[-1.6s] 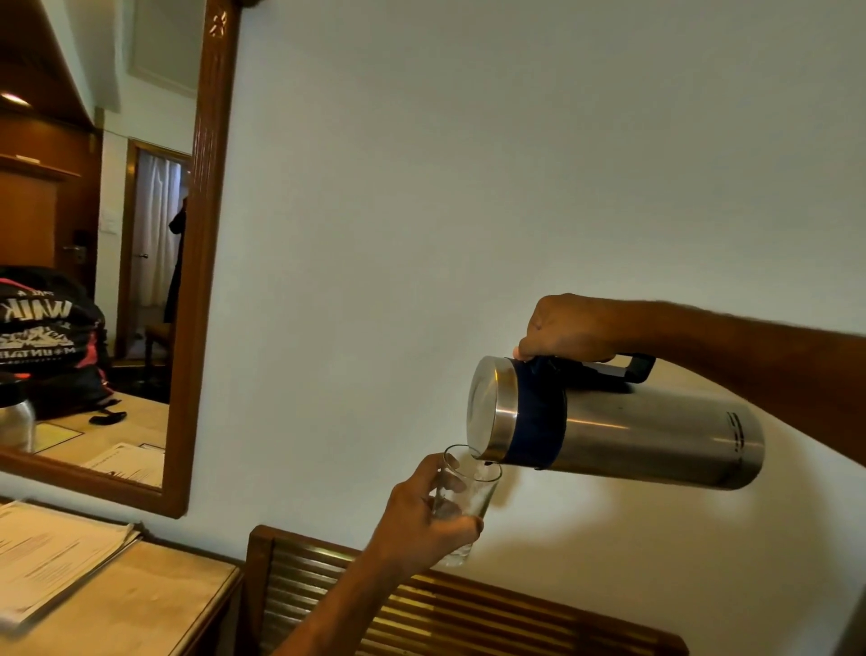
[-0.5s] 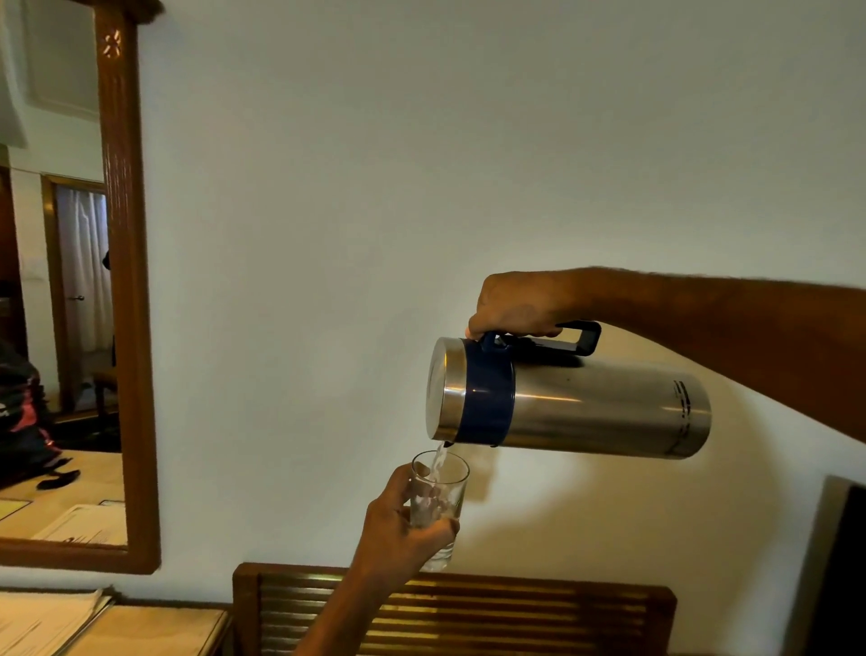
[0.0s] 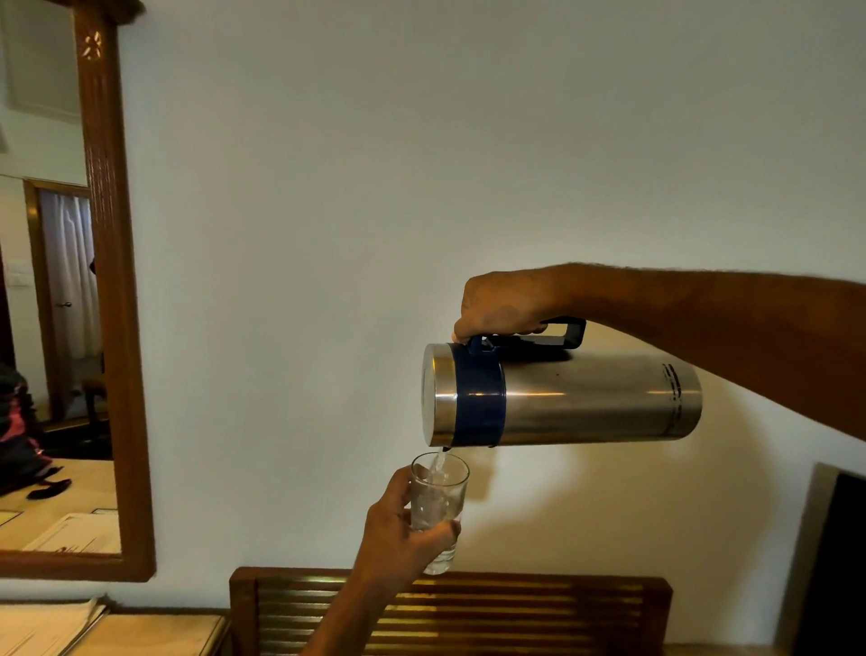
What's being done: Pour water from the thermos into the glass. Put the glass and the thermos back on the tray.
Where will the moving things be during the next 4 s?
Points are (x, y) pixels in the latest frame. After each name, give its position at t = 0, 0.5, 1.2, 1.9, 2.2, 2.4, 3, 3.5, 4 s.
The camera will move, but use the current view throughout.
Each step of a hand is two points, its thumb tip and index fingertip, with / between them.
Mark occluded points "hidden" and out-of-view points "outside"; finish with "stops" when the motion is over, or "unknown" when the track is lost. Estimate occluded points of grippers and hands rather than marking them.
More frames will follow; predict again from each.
clear drinking glass: (437, 510) (430, 511) (427, 505) (423, 511) (435, 536) (439, 579) outside outside outside
steel thermos with blue handle: (554, 399) (550, 401) (544, 409) (555, 459) (554, 539) (546, 614) outside outside outside
left hand: (461, 525)/(438, 471) (453, 525)/(430, 472) (452, 516)/(426, 463) (447, 529)/(427, 473) (456, 561)/(437, 504) (456, 606)/(438, 550) outside outside outside

